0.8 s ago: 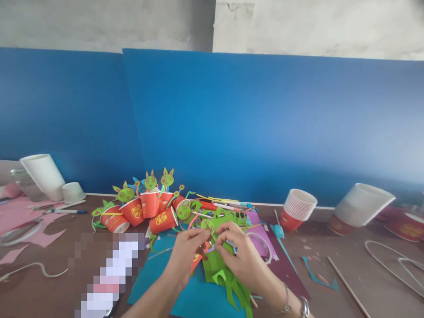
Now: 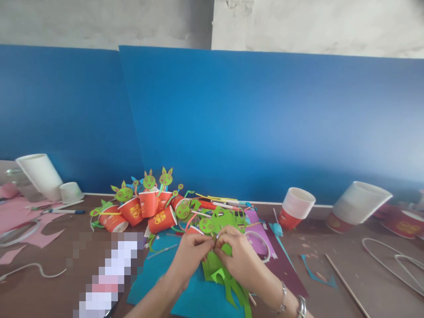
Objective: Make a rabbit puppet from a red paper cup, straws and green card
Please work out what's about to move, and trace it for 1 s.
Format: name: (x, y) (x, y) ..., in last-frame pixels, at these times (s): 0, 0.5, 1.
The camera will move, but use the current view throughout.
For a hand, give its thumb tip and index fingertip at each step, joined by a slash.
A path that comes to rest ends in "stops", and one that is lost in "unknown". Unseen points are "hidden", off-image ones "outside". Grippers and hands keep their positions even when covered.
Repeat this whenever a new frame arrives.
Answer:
left hand: (217, 240)/(218, 251) (219, 242)/(219, 248) (214, 233)/(211, 232)
right hand: (218, 248)/(217, 255) (215, 246)/(219, 251) (215, 237)/(220, 242)

